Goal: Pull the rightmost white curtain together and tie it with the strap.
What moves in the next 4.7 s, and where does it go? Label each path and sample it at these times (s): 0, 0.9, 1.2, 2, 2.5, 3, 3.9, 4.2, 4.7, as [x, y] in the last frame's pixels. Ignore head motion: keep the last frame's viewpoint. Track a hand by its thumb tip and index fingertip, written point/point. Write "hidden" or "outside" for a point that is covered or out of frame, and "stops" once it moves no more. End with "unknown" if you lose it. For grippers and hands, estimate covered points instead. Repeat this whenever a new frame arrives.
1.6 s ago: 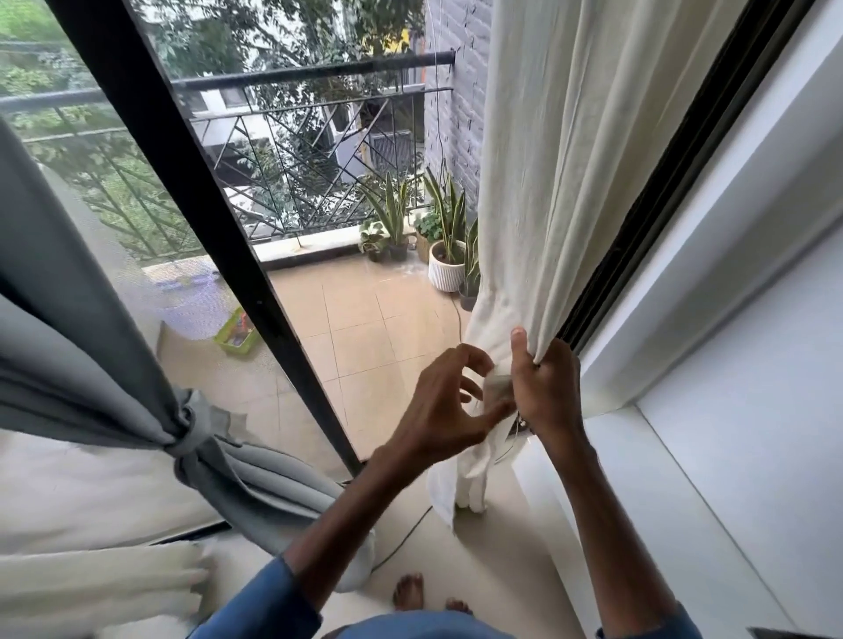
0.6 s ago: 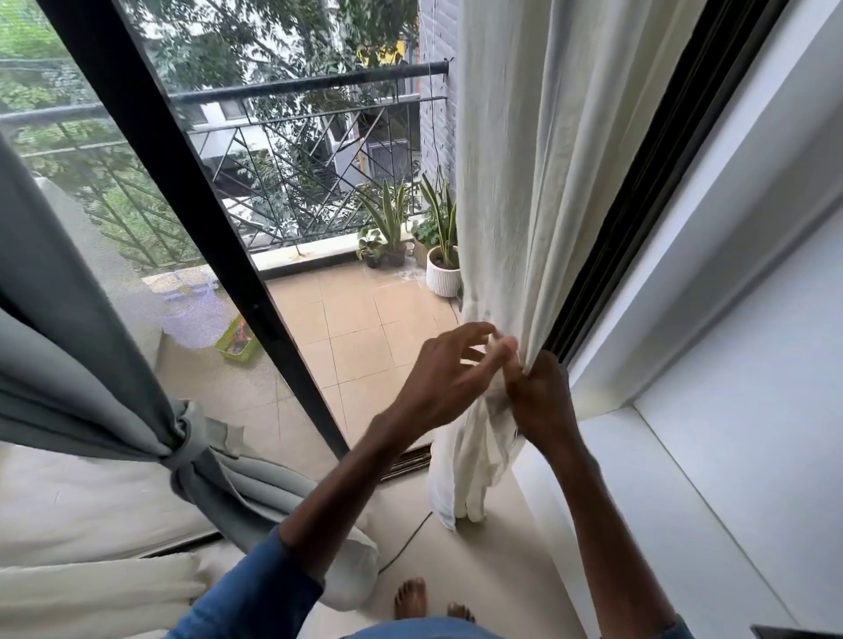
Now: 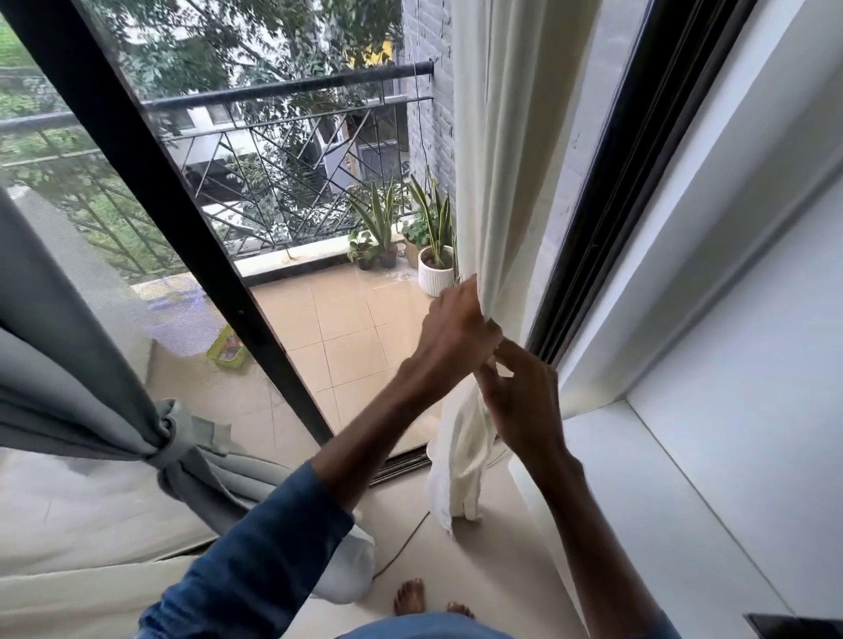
white curtain: [501, 224] [490, 224] [474, 233] [481, 244] [479, 239] [480, 232] [472, 237] [465, 241] [454, 236]
white curtain strap: hidden [406, 494] [406, 494] [406, 494] [406, 494] [461, 431] hidden hidden hidden
left hand: [478, 326]/[479, 317] [448, 325]/[445, 328] [441, 337]/[435, 334] [469, 342]/[462, 351] [474, 338]/[467, 325] [470, 324]/[467, 301] [464, 329]/[457, 328] [472, 327]/[459, 342] [458, 312]/[442, 335]
right hand: [477, 353]/[474, 354] [498, 342]/[528, 290] [485, 354]/[514, 321] [465, 377]/[456, 382] [490, 386]/[470, 387] [476, 395]/[480, 405] [466, 340]/[456, 351] [466, 370]/[450, 353] [454, 383]/[474, 365]

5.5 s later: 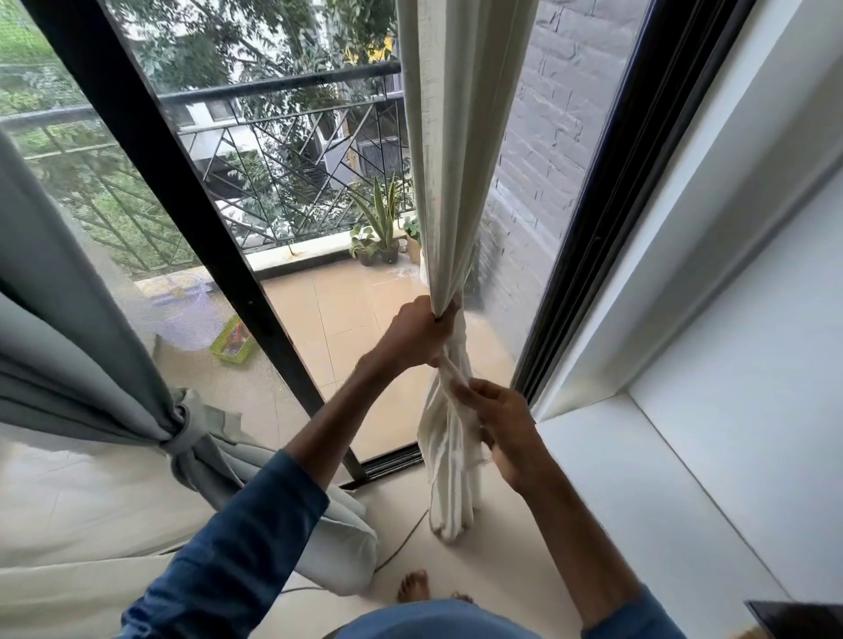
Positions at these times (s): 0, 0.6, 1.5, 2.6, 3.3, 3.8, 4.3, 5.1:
white curtain: [450, 224] [460, 226] [467, 226] [460, 225] [460, 232] [479, 241] [450, 234] [476, 244]
white curtain strap: [453, 375] [445, 379] [425, 377] [461, 367] [506, 353] [500, 371] [492, 370] [453, 371]
left hand: [460, 295]/[447, 319] [474, 300]/[451, 320] [478, 300]/[468, 318] [466, 296]/[453, 323] [478, 320]/[484, 333] [500, 354]/[466, 365] [460, 313]/[456, 323] [468, 383]/[479, 357]
right hand: [452, 386]/[448, 394] [438, 392]/[435, 386] [434, 362]/[462, 359] [465, 375]/[466, 398] [525, 343]/[519, 348] [511, 360]/[505, 368] [506, 375]/[499, 374] [478, 349]/[481, 354]

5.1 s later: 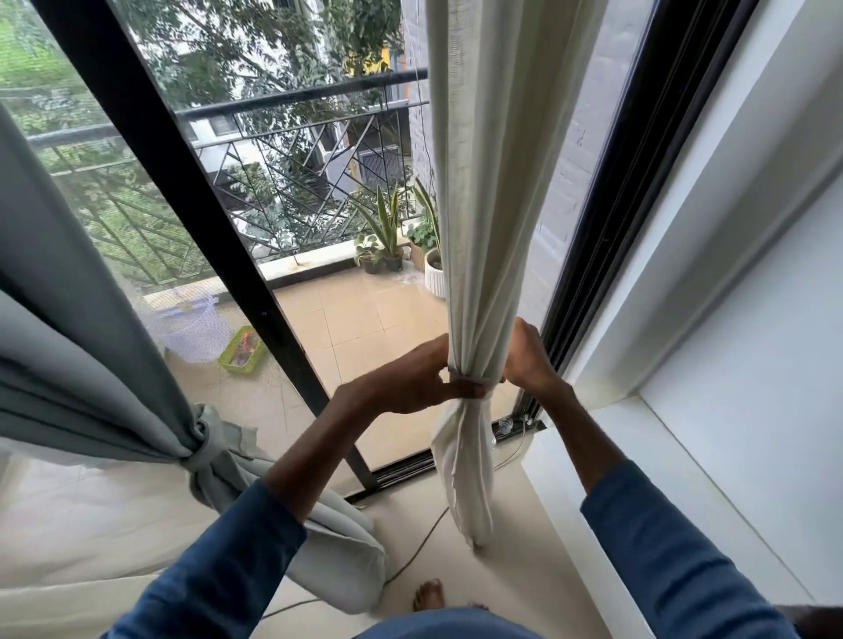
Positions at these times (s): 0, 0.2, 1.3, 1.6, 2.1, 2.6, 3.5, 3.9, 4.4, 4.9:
white curtain: [487, 250] [485, 248] [494, 246] [493, 246] [512, 252] [495, 255] [463, 250] [448, 245] [457, 240] [464, 241]
white curtain strap: [472, 377] [468, 382] [446, 411] [451, 407] [453, 385] [458, 389] [461, 371] [454, 367] stops
left hand: [484, 388]/[494, 362] [482, 394]/[490, 364] [494, 374]/[484, 379] [486, 370]/[471, 351] [456, 382]/[447, 377] [443, 384]/[466, 374] [455, 363]/[458, 352] [446, 355]/[448, 345] [450, 342]/[433, 358] [459, 340]/[464, 329]
right hand: [491, 354]/[495, 359] [465, 353]/[472, 339] [497, 367]/[473, 372] [491, 381]/[478, 359] [494, 373]/[485, 362] [481, 366]/[477, 356] [467, 369]/[483, 358] [449, 392]/[464, 358] [476, 367]/[474, 358] [474, 353]/[474, 341]

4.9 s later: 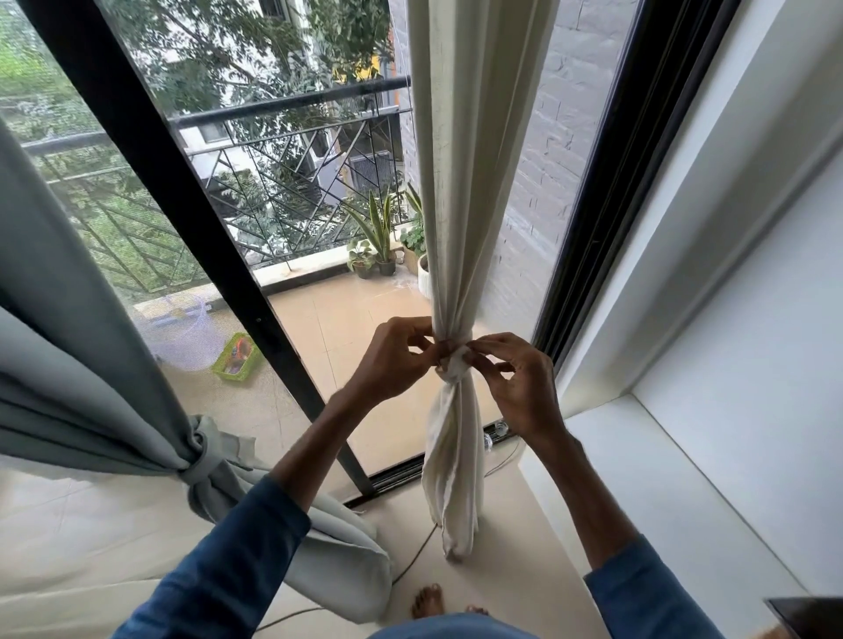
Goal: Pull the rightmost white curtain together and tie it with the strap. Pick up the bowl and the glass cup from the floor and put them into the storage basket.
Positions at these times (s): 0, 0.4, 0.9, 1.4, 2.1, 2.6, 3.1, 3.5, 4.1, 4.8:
white curtain: [458, 244] [457, 244] [455, 243] [451, 241] [484, 212] [149, 638] stops
white curtain strap: [454, 365] [451, 365] [451, 367] [443, 369] [463, 336] [464, 345] [464, 345] [464, 345] hidden hidden
left hand: [455, 342]/[460, 331] [443, 344]/[450, 345] [445, 346]/[453, 354] [449, 348]/[451, 344] [457, 345]/[427, 373] [538, 400]/[537, 370] [539, 403]/[533, 397] [512, 415]/[508, 415] [484, 433]/[480, 430] [485, 452]/[478, 462]
right hand: [470, 354]/[470, 343] [464, 349]/[464, 342] [457, 353]/[472, 347] [449, 352]/[464, 343] [467, 349]/[477, 317] [544, 355]/[544, 344] [580, 412]/[576, 408] [567, 436]/[560, 434] [519, 439]/[517, 435] [497, 452]/[498, 454]

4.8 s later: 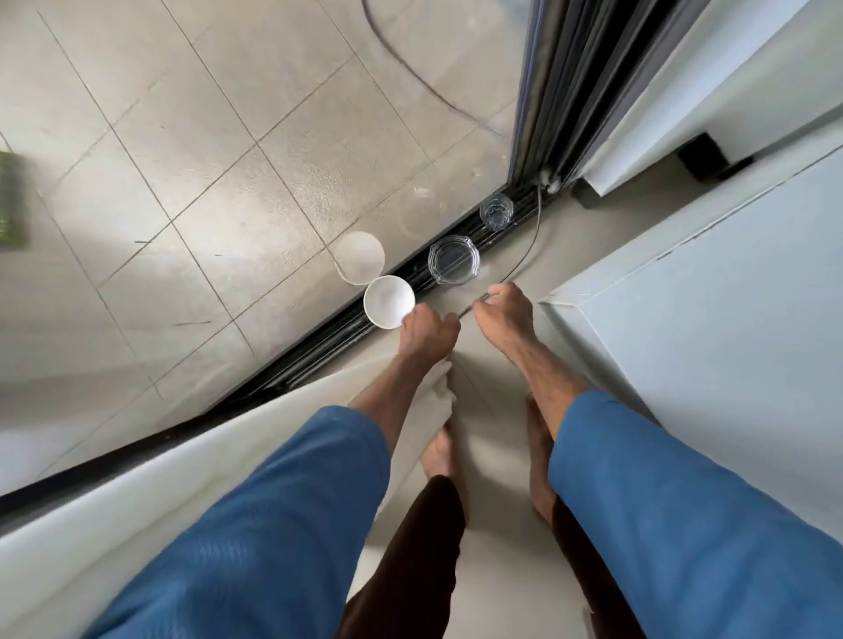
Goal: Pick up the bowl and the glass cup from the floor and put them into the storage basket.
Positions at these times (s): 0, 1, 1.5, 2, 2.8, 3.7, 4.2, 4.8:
clear glass bowl: [453, 260] [450, 265] [415, 385] outside hidden outside outside outside
small glass cup: [497, 212] [488, 228] [491, 371] hidden hidden outside outside outside
left hand: [451, 315]/[440, 337] [447, 292]/[454, 294] [413, 409]/[417, 414] outside outside outside outside outside
right hand: [482, 304]/[486, 303] [492, 238]/[499, 241] [498, 365]/[477, 394] outside outside outside outside outside

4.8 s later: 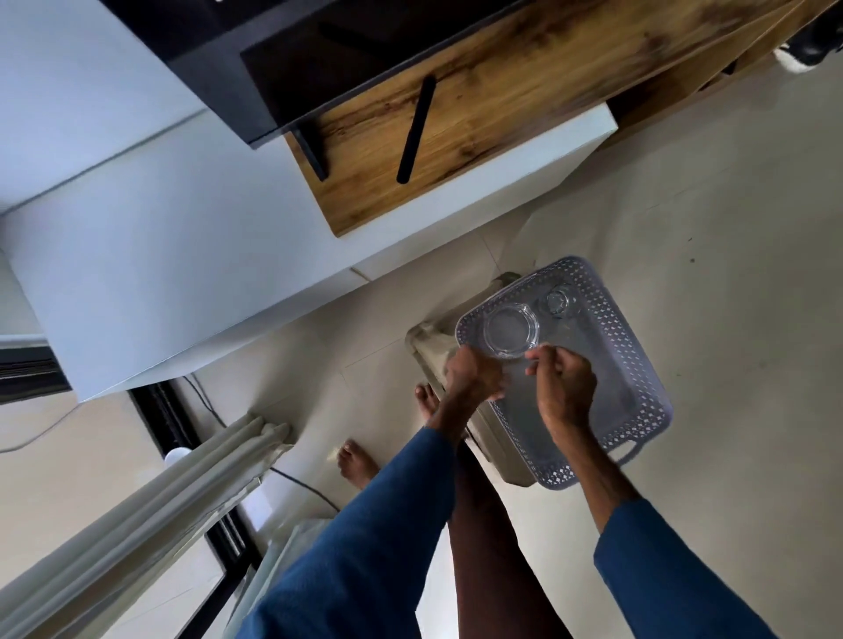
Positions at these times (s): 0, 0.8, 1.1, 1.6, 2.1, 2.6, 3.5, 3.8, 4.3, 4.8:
white curtain: [138, 527] [138, 527] outside outside outside outside outside stops
white bowl: [177, 456] [177, 456] [177, 456] [177, 456] [179, 465] [184, 458] [127, 453] [228, 468] [462, 438] [530, 406]
left hand: [493, 371]/[499, 380] [148, 469]/[154, 462] [99, 508]/[88, 504] [159, 518]/[166, 518] [198, 489]/[197, 492] [193, 483]/[191, 487] [147, 528]/[171, 525] [224, 556]/[244, 555] [411, 501]/[424, 497] [468, 476]/[472, 475]
right hand: [547, 352]/[526, 357] [153, 445]/[175, 444] [146, 472]/[158, 475] [151, 458]/[161, 462] [180, 459]/[201, 447] [191, 451]/[203, 444] [154, 464]/[158, 496] [254, 488]/[260, 523] [478, 461]/[474, 492] [534, 432]/[526, 448]

